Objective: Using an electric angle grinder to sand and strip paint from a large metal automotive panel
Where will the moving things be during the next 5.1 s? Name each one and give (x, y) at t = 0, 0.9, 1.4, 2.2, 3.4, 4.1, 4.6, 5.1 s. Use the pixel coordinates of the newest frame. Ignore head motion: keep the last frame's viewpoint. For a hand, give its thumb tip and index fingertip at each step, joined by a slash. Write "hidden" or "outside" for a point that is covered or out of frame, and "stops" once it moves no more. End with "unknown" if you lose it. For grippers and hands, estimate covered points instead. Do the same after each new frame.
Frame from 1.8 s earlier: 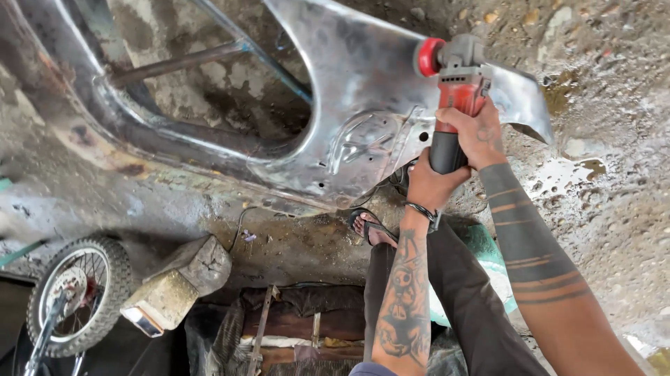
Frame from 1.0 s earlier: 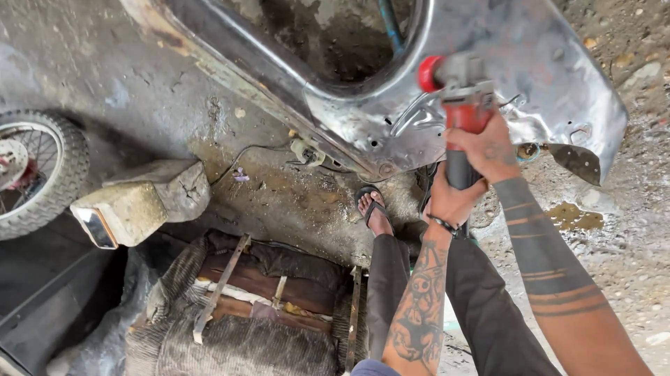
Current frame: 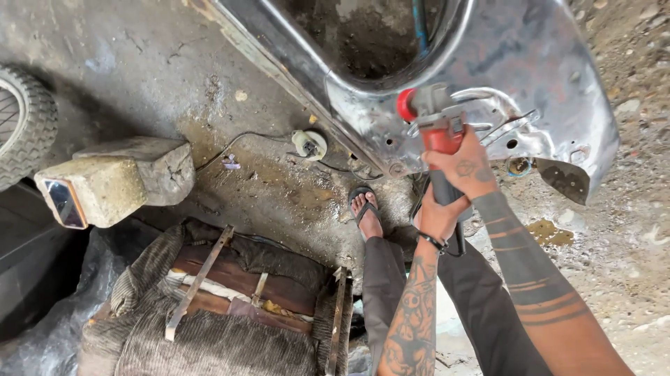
red and grey angle grinder: (441, 138) outside outside outside (490, 159) (491, 152) (484, 155) (485, 155)
left hand: (477, 197)/(456, 184) outside outside outside (494, 218)/(483, 200) (487, 215)/(480, 201) stops

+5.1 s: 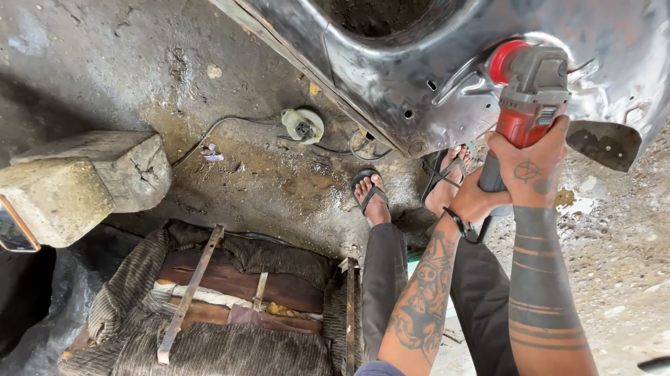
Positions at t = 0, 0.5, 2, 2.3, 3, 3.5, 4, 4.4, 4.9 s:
red and grey angle grinder: (522, 124) (517, 129) (497, 141) (497, 141) (503, 134) (522, 120) (499, 140) (500, 139) (507, 122)
left hand: (518, 194)/(513, 178) (511, 196)/(506, 180) (510, 206)/(505, 182) (513, 207)/(510, 186) (519, 202)/(516, 185) (531, 192)/(527, 172) (516, 201)/(513, 178) (516, 197)/(508, 171) (503, 195)/(483, 179)
right hand: (490, 133)/(536, 115) (480, 136)/(526, 115) (466, 154)/(508, 135) (468, 155)/(508, 136) (471, 149)/(513, 132) (487, 135)/(535, 117) (476, 150)/(515, 131) (473, 150)/(511, 129) (479, 138)/(506, 116)

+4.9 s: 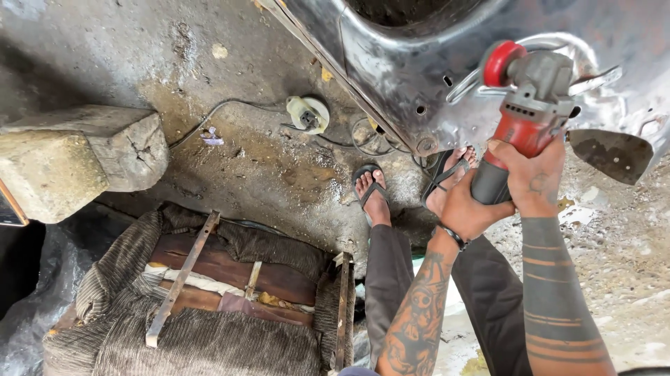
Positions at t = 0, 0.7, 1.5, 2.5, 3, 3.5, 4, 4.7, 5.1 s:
red and grey angle grinder: (523, 129) (503, 126) (476, 140) (548, 125) (535, 132) (517, 126) (567, 135) (497, 139) (572, 119)
left hand: (512, 205)/(492, 186) (460, 201)/(441, 167) (447, 209)/(423, 178) (509, 192)/(475, 160) (511, 210)/(483, 177) (521, 200)/(505, 174) (529, 208)/(526, 194) (523, 196)/(516, 176) (539, 195)/(533, 184)
right hand: (492, 144)/(522, 123) (480, 141)/(467, 131) (447, 147)/(464, 142) (521, 128)/(528, 132) (505, 131)/(539, 132) (495, 138)/(541, 126) (533, 140)/(593, 133) (482, 151)/(524, 127) (539, 129)/(594, 115)

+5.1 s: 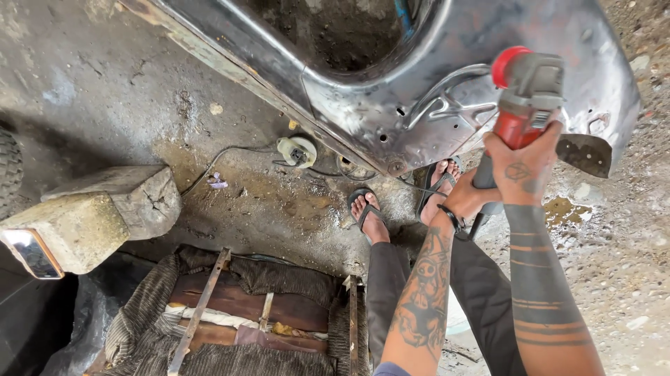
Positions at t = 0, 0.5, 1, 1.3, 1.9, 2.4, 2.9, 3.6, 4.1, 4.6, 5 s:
red and grey angle grinder: (516, 125) (547, 150) (541, 149) (511, 163) (514, 152) (515, 152) (502, 144) (497, 142) (493, 141) stops
left hand: (505, 197)/(502, 186) (528, 215)/(522, 202) (526, 215)/(524, 202) (519, 219)/(519, 207) (513, 217)/(514, 197) (513, 216)/(513, 199) (504, 208)/(505, 191) (504, 204)/(503, 189) (494, 202)/(492, 191) stops
right hand: (484, 138)/(529, 120) (518, 155)/(565, 147) (514, 157)/(554, 146) (490, 171)/(530, 154) (484, 164)/(525, 153) (485, 164)/(524, 151) (472, 155)/(511, 145) (465, 153)/(507, 139) (459, 152)/(502, 135) stops

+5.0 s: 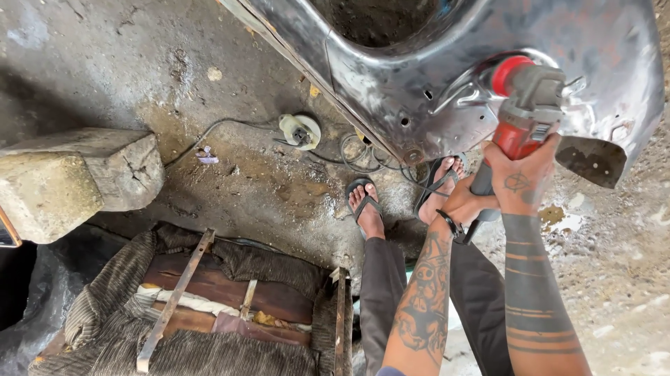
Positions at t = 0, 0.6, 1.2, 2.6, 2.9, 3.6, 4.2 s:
red and grey angle grinder: (517, 136) (511, 138) (505, 140) (512, 137) (519, 137) (500, 139) (514, 133)
right hand: (484, 144)/(531, 129) (480, 146)/(522, 130) (475, 148)/(518, 138) (479, 146)/(522, 132) (486, 144)/(530, 132) (472, 148)/(512, 133) (483, 142)/(525, 131)

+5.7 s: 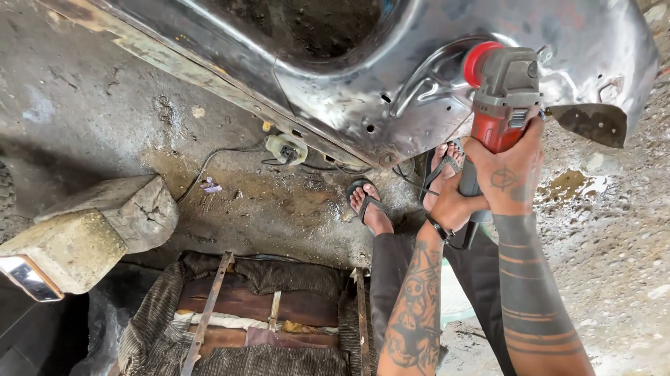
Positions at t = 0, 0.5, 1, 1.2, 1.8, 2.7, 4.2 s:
red and grey angle grinder: (496, 127) (484, 121) (482, 118) (474, 124) (475, 123) (461, 127) (481, 119)
left hand: (495, 199)/(491, 184) (482, 193)/(484, 178) (480, 192)/(481, 179) (476, 193)/(478, 179) (479, 190)/(479, 177) (482, 189)/(474, 176) (481, 189)/(482, 176)
right hand: (464, 138)/(511, 119) (448, 134)/(491, 116) (444, 135)/(489, 115) (436, 138)/(481, 113) (440, 139)/(480, 117) (434, 145)/(475, 124) (444, 135)/(487, 113)

